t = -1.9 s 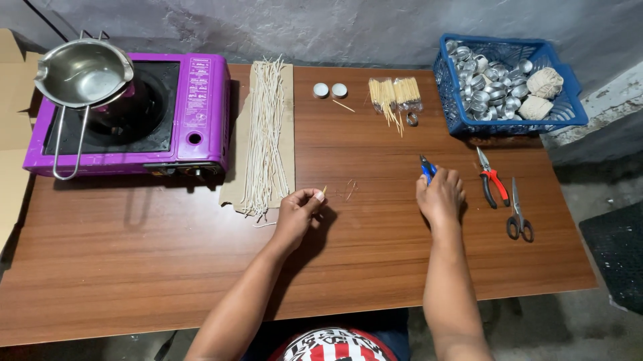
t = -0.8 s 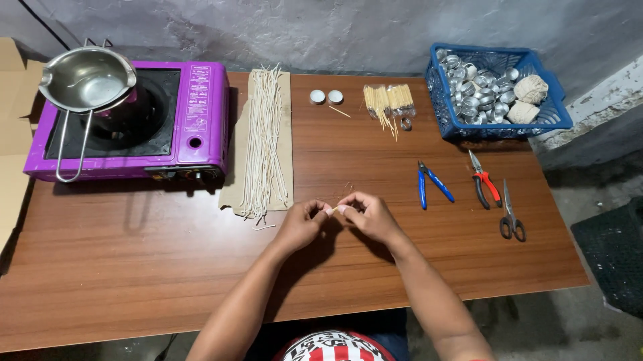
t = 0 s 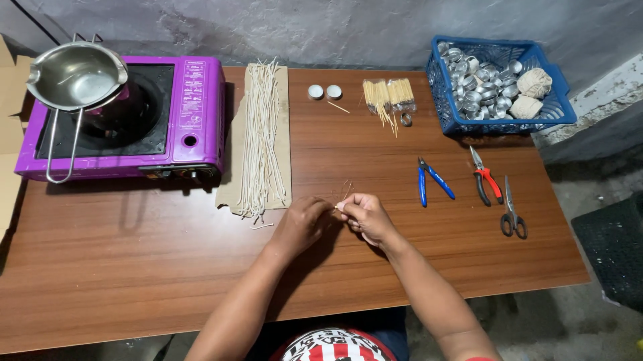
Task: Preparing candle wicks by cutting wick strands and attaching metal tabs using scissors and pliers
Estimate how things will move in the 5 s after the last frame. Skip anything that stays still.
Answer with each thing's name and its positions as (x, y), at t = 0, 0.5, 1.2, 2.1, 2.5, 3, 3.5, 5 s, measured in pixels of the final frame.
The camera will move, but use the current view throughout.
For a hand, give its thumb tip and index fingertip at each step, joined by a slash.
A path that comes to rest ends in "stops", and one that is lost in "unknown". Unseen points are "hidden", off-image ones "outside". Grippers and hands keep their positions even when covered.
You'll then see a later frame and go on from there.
red and black needle-nose pliers: (483, 173) (483, 173) (483, 173) (483, 173) (487, 175) (489, 170) (343, 204) (334, 220)
wooden toothpick: (334, 208) (335, 207) (336, 201) (334, 197) (332, 194) (330, 189) (312, 187) (317, 190)
left hand: (331, 214)/(332, 209) (323, 213)/(328, 208) (325, 205)/(324, 206) (323, 201)/(324, 204) (321, 199)/(322, 203) (323, 194)/(323, 197) (306, 188)/(306, 196) (312, 192)/(312, 197)
right hand: (340, 208)/(338, 208) (340, 207)/(340, 208) (347, 202)/(344, 200) (444, 171)/(467, 154) (475, 181)/(497, 173) (490, 174)/(495, 178) (366, 199)/(348, 200) (344, 226)/(335, 232)

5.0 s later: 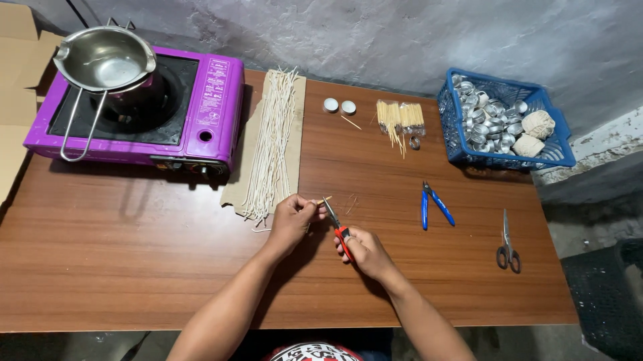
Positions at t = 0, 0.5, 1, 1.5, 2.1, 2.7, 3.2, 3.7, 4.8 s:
red and black needle-nose pliers: (342, 233) (343, 234) (344, 236) (344, 236) (343, 236) (343, 236) (343, 237) (345, 237) (475, 209)
right hand: (345, 240)/(335, 245) (345, 242)/(338, 250) (345, 246)/(337, 250) (345, 245)/(338, 251) (344, 246)/(336, 251) (344, 246)/(335, 250) (343, 246)/(334, 251) (347, 246)/(340, 251) (467, 211)/(470, 221)

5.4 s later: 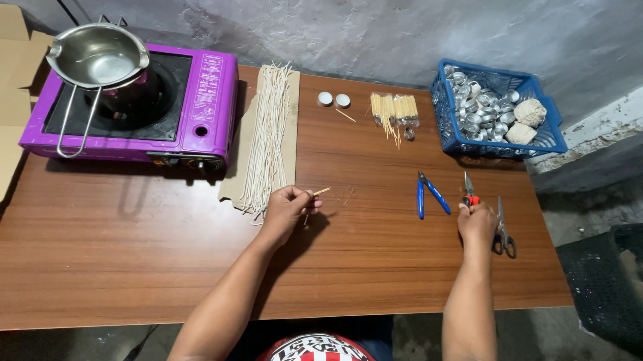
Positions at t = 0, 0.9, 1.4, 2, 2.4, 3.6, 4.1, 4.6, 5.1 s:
wooden toothpick: (320, 192) (329, 212) (328, 205) (332, 205) (332, 206) (332, 217) (331, 222) (332, 226) (329, 229)
short white wick piece: (305, 219) hidden hidden (320, 213) (322, 199) (325, 215) (324, 222) (325, 225) (324, 229)
left hand: (313, 192)/(311, 198) (324, 209)/(323, 207) (306, 224)/(298, 221) (318, 215)/(314, 213) (320, 205)/(322, 198) (324, 216)/(316, 207) (321, 222)/(311, 211) (324, 229)/(311, 214) (322, 233)/(313, 216)
right hand: (462, 206)/(469, 210) (336, 218)/(332, 212) (337, 214)/(333, 208) (338, 213)/(335, 209) (341, 212)/(338, 210) (342, 219)/(341, 220) (340, 223)/(341, 223) (340, 225)/(340, 226) (337, 228)/(337, 229)

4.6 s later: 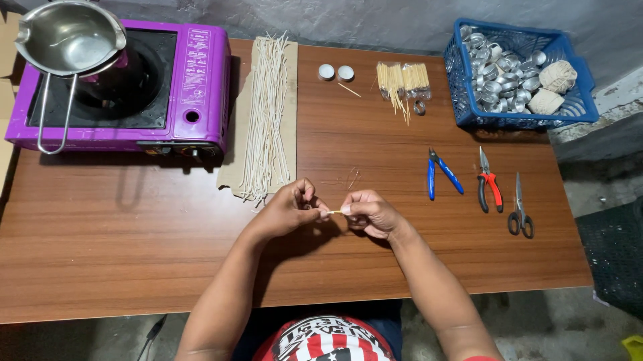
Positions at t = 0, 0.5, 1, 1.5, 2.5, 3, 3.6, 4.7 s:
short white wick piece: (328, 213) (327, 216) (329, 209) (328, 212) (327, 209) (334, 201) (330, 202) (328, 204)
left hand: (327, 216)/(313, 201) (325, 220)/(316, 203) (325, 211)/(311, 194) (326, 213)/(311, 196) (328, 210)/(315, 196) (323, 197)/(325, 202) (325, 202)/(327, 198) (321, 204)/(323, 205)

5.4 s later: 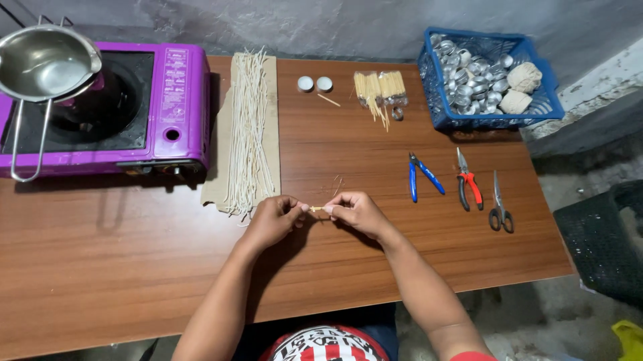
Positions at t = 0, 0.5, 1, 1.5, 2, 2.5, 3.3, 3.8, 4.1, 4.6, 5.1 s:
wooden toothpick: (318, 209) (320, 206) (322, 206) (321, 203) (319, 203) (319, 202) (315, 201) (311, 198) (307, 195) (305, 190) (295, 155)
short white wick piece: (313, 210) (314, 207) (315, 207) (314, 203) (312, 203) (312, 203) (309, 202) (305, 199) (302, 197) (300, 192) (289, 158)
small aluminium tealight cup: hidden hidden hidden hidden (482, 80) (472, 84) (363, 142) (307, 145) (304, 147) (297, 139) (297, 140)
left hand: (304, 209)/(305, 213) (305, 206)/(303, 213) (307, 207)/(304, 214) (305, 205)/(303, 212) (305, 205)/(305, 211) (303, 203)/(302, 206) (301, 200)/(302, 204) (297, 197)/(298, 201) (295, 196)/(295, 199) (293, 192)/(293, 197) (284, 157)/(285, 166)
right hand: (327, 210)/(324, 206) (404, 143)/(401, 142) (474, 100)/(470, 96) (483, 78)/(484, 70) (485, 81)/(480, 80) (464, 89)/(480, 79) (361, 151)/(372, 129) (306, 152)/(312, 128) (303, 155)/(307, 130) (298, 145)/(302, 119) (311, 152)/(309, 153)

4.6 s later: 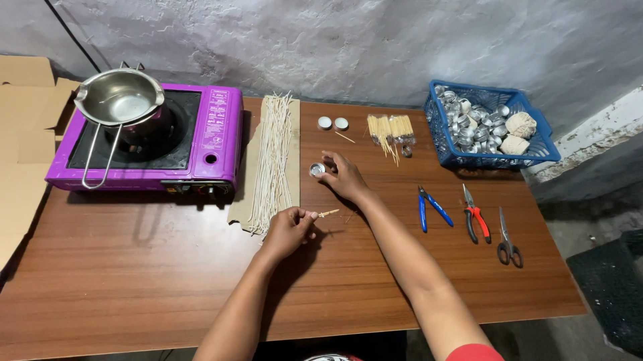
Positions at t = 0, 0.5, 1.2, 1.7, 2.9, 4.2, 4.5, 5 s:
wooden toothpick: (327, 213) (318, 182) (316, 166) (317, 168) stops
short white wick piece: (323, 215) (313, 184) (315, 167) (317, 169) stops
left hand: (314, 216)/(313, 221) (307, 184)/(307, 193) (305, 165)/(302, 165) (306, 170)/(305, 165) (306, 173)/(306, 169) (271, 244)/(273, 236) (270, 250)/(272, 242) (274, 247)/(267, 247)
right hand: (318, 176)/(323, 153) (331, 181)/(329, 182) (332, 168)/(330, 167) (331, 169)/(331, 168) (333, 170)/(333, 170) (340, 230)/(335, 213) (350, 231)/(347, 219) (395, 223)/(393, 210)

